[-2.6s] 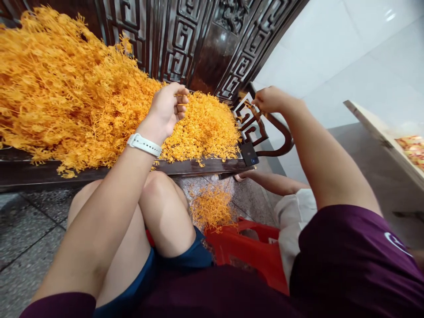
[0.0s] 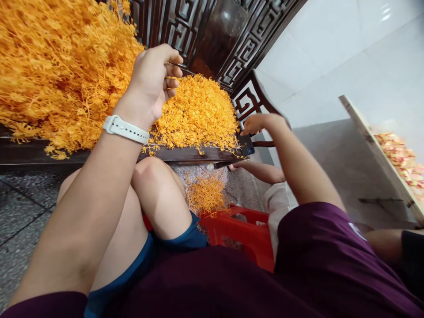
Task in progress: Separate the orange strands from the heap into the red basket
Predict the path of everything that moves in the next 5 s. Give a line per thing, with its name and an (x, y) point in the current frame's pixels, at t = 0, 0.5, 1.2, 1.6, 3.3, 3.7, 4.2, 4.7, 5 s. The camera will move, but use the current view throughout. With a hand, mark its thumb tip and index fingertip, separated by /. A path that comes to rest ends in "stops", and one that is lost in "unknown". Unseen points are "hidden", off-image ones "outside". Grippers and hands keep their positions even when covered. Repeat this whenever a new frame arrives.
orange branching sprig: hidden hidden hidden hidden (189, 90) (210, 113) (250, 100) (253, 94) (251, 82)
left hand: (178, 55)/(179, 62) (118, 11)/(121, 20) (156, 111)/(138, 108) (186, 71)/(176, 81) (184, 86)/(170, 44) (176, 99)/(168, 89) (165, 93)/(158, 84) (161, 91)/(159, 63) (162, 93)/(167, 66)

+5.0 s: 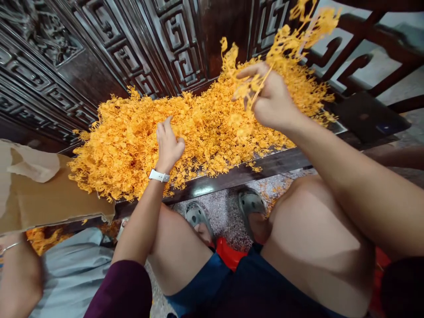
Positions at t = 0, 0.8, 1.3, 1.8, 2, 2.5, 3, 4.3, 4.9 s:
orange branching sprig: (278, 55) (186, 132) (183, 128) (195, 143) (197, 137) (169, 133) (190, 132) (178, 134) (188, 130)
left hand: (182, 138)/(175, 116) (181, 121)/(200, 120) (186, 118)/(189, 128) (192, 131)/(193, 135) (190, 129)/(191, 134) (169, 117)/(171, 126) (189, 126)/(189, 135) (176, 123)/(177, 130) (186, 129)/(183, 139)
right hand: (237, 92)/(237, 82) (202, 151)/(197, 147) (202, 125)/(204, 127) (195, 142)/(213, 146) (209, 173)/(222, 164) (215, 85)/(208, 105) (191, 139)/(203, 143) (242, 317)/(242, 284) (202, 116)/(209, 120)

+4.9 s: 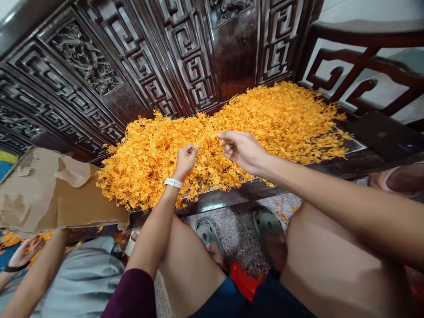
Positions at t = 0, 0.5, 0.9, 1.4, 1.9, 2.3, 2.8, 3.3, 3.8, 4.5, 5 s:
orange branching sprig: (202, 146) (209, 148) (209, 156) (201, 150) (209, 154) (195, 146) (208, 145) (209, 161) (219, 162) (194, 150) (214, 162)
left hand: (200, 145)/(197, 153) (205, 144)/(205, 147) (206, 146)/(208, 147) (196, 141)/(197, 142) (202, 150)/(211, 151) (187, 141)/(189, 142) (195, 143)/(199, 143) (200, 148)/(206, 150) (206, 150)/(214, 153) (184, 136)/(185, 145) (207, 144)/(205, 153)
right hand: (217, 134)/(223, 138) (216, 148)/(221, 147) (212, 175)/(218, 179) (204, 163)/(212, 166) (207, 168)/(218, 174) (252, 303)/(255, 304) (225, 124)/(226, 133) (212, 178)/(225, 183) (228, 185)/(248, 194) (240, 105)/(240, 128) (220, 134)/(227, 134)

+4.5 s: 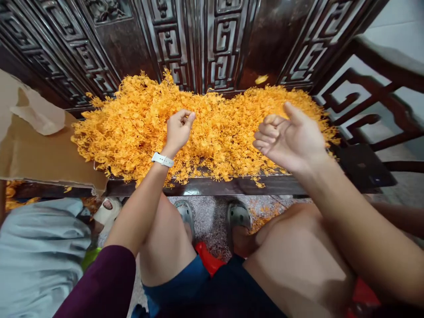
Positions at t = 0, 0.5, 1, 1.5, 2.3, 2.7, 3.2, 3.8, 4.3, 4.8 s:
orange branching sprig: (202, 131) (224, 150) (220, 140) (203, 133) (189, 129) (214, 134) (188, 127) (228, 129) (217, 126) (207, 114)
left hand: (197, 112)/(194, 122) (223, 129)/(216, 138) (206, 120)/(205, 127) (184, 115)/(189, 117) (181, 109)/(182, 116) (202, 116)/(202, 122) (183, 110)/(187, 115) (229, 116)/(225, 124) (209, 106)/(206, 117) (197, 98)/(199, 108)
right hand: (284, 92)/(272, 120) (245, 120)/(248, 123) (233, 143)/(239, 150) (219, 161)/(236, 167) (284, 88)/(264, 111) (244, 127)/(247, 134) (285, 269)/(259, 254) (238, 146)/(239, 140) (246, 156)/(252, 160) (274, 109)/(271, 113)

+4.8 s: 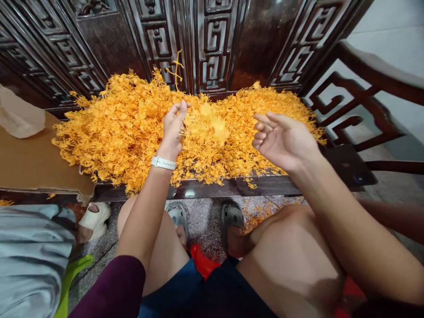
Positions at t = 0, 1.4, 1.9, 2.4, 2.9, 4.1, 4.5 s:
orange branching sprig: (197, 115) (180, 112) (194, 128) (209, 143) (210, 143) (205, 132) (212, 120)
left hand: (187, 98)/(190, 108) (174, 98)/(172, 114) (184, 102)/(185, 114) (203, 110)/(207, 117) (204, 109)/(207, 109) (204, 114)/(199, 116) (203, 108)/(202, 112)
right hand: (263, 111)/(260, 115) (225, 186)/(228, 188) (257, 116)/(266, 114) (224, 129)/(234, 127) (219, 143)/(227, 138) (231, 139)/(229, 133) (221, 150)/(232, 143)

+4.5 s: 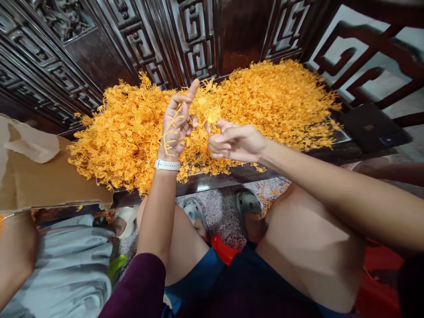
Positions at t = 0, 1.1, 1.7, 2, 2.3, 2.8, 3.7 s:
orange branching sprig: (200, 110) (182, 117) (202, 149) (206, 150) (207, 133) (179, 126) (187, 144)
left hand: (189, 100)/(190, 105) (168, 94)/(170, 91) (182, 102)/(187, 106) (212, 115)/(214, 116) (203, 109)/(203, 119) (162, 97)/(167, 112) (187, 103)/(187, 117)
right hand: (214, 138)/(226, 129) (197, 111)/(209, 120) (213, 122)/(214, 122) (219, 108)/(227, 116) (215, 114)/(224, 120) (201, 192)/(203, 197) (206, 172)/(213, 168)

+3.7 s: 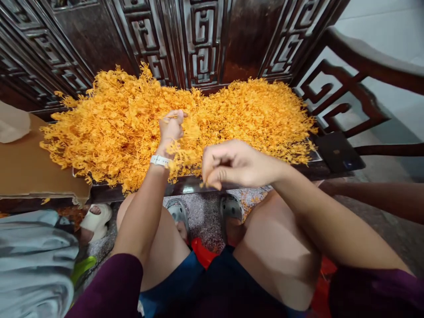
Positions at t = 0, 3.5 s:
orange branching sprig: (182, 143) (197, 149)
left hand: (188, 103)/(186, 116) (208, 109)/(207, 114)
right hand: (206, 175)/(211, 171) (200, 139)/(209, 141)

